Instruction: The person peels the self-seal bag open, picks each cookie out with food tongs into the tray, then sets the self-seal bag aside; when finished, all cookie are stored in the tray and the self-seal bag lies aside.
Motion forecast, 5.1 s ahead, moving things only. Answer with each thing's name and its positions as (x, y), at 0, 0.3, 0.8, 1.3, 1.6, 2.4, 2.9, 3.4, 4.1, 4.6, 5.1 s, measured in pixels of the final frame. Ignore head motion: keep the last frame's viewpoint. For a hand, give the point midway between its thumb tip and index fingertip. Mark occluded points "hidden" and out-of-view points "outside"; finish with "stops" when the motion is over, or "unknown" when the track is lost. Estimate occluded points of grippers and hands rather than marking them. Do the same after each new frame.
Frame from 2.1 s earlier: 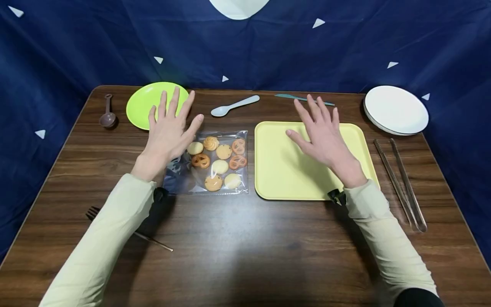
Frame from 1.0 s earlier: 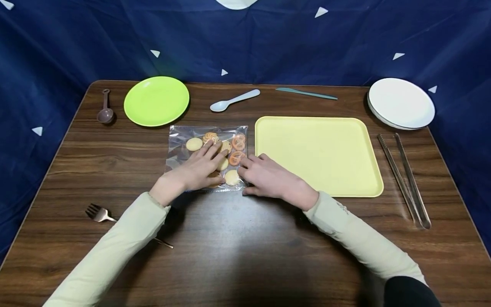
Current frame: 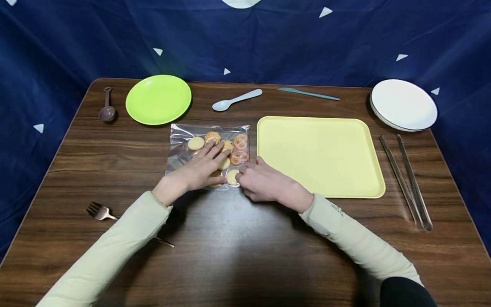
right hand: (238, 185) (238, 185) (243, 180) (228, 175) (235, 176) (236, 172) (240, 170) (245, 170) (236, 162) (239, 157) (249, 155)

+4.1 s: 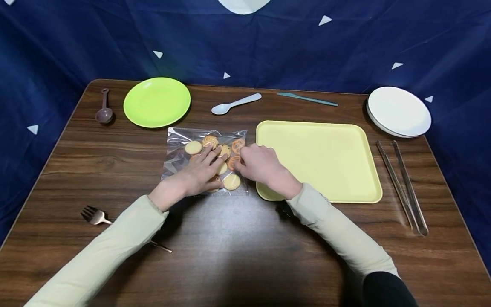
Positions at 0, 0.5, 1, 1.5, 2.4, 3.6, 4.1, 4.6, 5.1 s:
right hand: (235, 166) (239, 161) (248, 159) (234, 150) (239, 148) (250, 140) (260, 133) (315, 136) (400, 158)

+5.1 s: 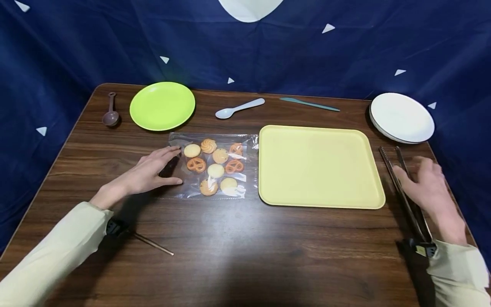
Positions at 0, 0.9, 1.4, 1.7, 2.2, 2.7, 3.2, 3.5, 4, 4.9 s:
metal food tongs: (407, 193) (406, 190) (411, 186) (413, 191) (414, 193) (395, 185) (368, 175) (360, 174) (339, 170) (313, 166)
right hand: (403, 164) (406, 196) (410, 195) (413, 198) (412, 198) (396, 193) (373, 186) (364, 185) (341, 177) (315, 171)

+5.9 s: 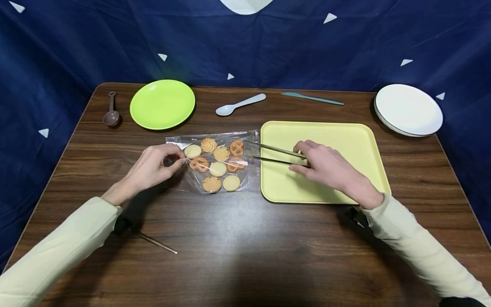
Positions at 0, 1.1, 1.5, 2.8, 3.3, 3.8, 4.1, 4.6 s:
metal food tongs: (282, 156) (277, 160) (278, 159) (293, 159) (319, 156) (319, 156) (321, 156) (316, 161)
pretzel-shaped cookie: (236, 148) (241, 145) (241, 145) (251, 146) (279, 139) stops
right hand: (287, 161) (281, 166) (280, 162) (295, 163) (319, 165) (318, 166) (319, 165) (313, 169)

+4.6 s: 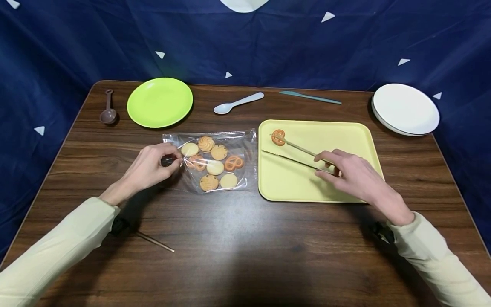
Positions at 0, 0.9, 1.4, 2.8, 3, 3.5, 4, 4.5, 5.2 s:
metal food tongs: (313, 160) (275, 163) (275, 163) (345, 154) (346, 154) (335, 158) (286, 160) (264, 157) (263, 153)
pretzel-shaped cookie: (234, 163) (234, 163) (235, 162) (304, 137) stops
right hand: (310, 168) (277, 166) (279, 165) (345, 158) (344, 156) (332, 161) (287, 164) (265, 160) (263, 157)

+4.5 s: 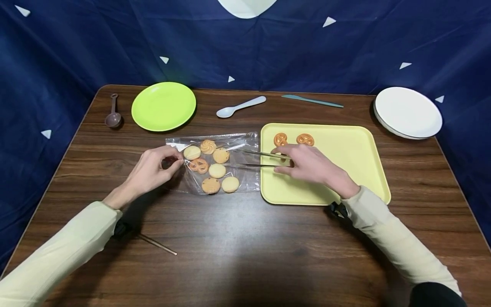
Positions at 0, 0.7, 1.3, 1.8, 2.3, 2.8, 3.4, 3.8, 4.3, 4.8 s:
metal food tongs: (265, 159) (265, 156) (276, 157) (317, 157) (358, 160) (378, 165) (379, 167) (337, 165) (283, 161) (278, 171)
round golden speckled cookie: (221, 155) (227, 152) (236, 152) (274, 144) (314, 141) (334, 145) stops
right hand: (267, 162) (265, 159) (275, 158) (317, 161) (356, 163) (375, 168) (378, 171) (335, 168) (283, 163) (278, 172)

